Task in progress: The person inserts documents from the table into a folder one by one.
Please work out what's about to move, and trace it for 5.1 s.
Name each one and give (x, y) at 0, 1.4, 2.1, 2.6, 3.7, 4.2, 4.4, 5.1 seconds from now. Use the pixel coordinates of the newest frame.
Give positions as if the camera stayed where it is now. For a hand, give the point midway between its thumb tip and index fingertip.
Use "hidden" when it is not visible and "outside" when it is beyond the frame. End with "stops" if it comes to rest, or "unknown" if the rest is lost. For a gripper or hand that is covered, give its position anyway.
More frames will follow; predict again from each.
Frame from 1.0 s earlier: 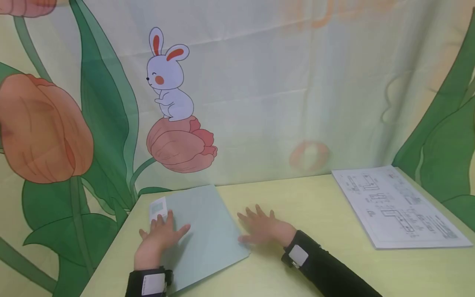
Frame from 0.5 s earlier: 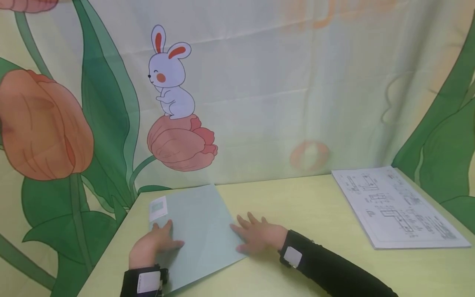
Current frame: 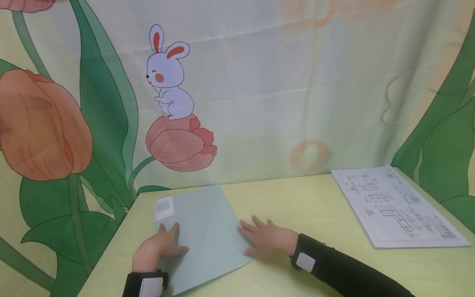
light green clip folder: (203, 235) (274, 228) (281, 229) (281, 227) (281, 225) (277, 226) (269, 228) (241, 226)
left hand: (184, 233) (252, 224) (261, 229) (282, 261) (296, 258) (261, 240) (229, 229) (190, 229)
right hand: (241, 236) (313, 241) (321, 246) (322, 246) (318, 250) (320, 253) (321, 253) (324, 254)

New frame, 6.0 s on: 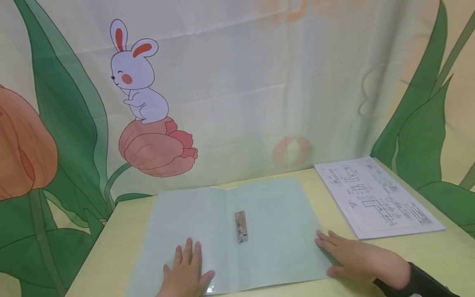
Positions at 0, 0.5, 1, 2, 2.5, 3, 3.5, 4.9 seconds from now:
light green clip folder: (231, 236) (241, 237) stops
left hand: (207, 253) (230, 259) (243, 263) stops
right hand: (318, 253) (325, 251) (309, 240) (252, 234) (249, 236) (250, 237) (252, 236) (250, 230)

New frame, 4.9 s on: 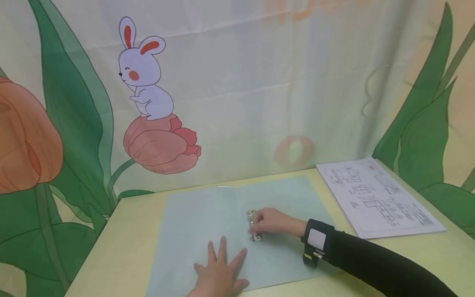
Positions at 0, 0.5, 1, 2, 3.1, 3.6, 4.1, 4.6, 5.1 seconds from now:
right hand: (252, 228) (247, 222) (246, 222) (241, 208) (243, 203) (245, 201) (247, 201) (254, 198) (269, 200)

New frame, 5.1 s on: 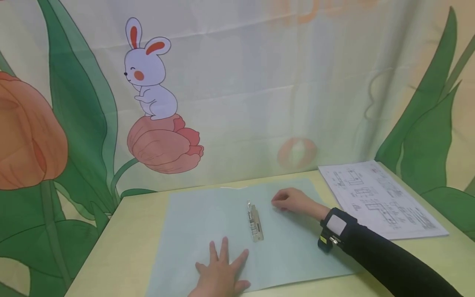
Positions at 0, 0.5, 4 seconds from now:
right hand: (271, 201) (295, 190) (414, 198)

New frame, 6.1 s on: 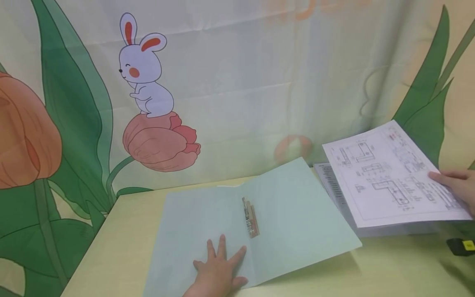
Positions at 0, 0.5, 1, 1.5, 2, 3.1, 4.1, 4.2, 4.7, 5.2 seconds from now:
white technical drawing sheets: hidden hidden hidden (347, 179) (320, 191) (310, 206) (300, 215) (298, 216) (295, 221) (294, 223)

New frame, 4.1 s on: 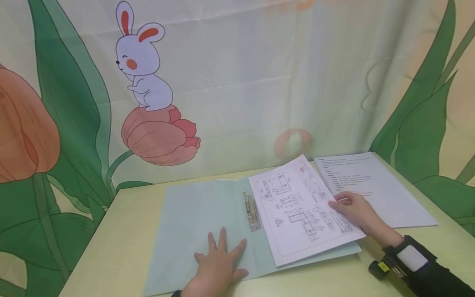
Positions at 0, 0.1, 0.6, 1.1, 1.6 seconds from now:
white technical drawing sheets: (301, 211) (299, 213) (296, 217) stops
right hand: (328, 201) (326, 202) (322, 207) (320, 213) (319, 212)

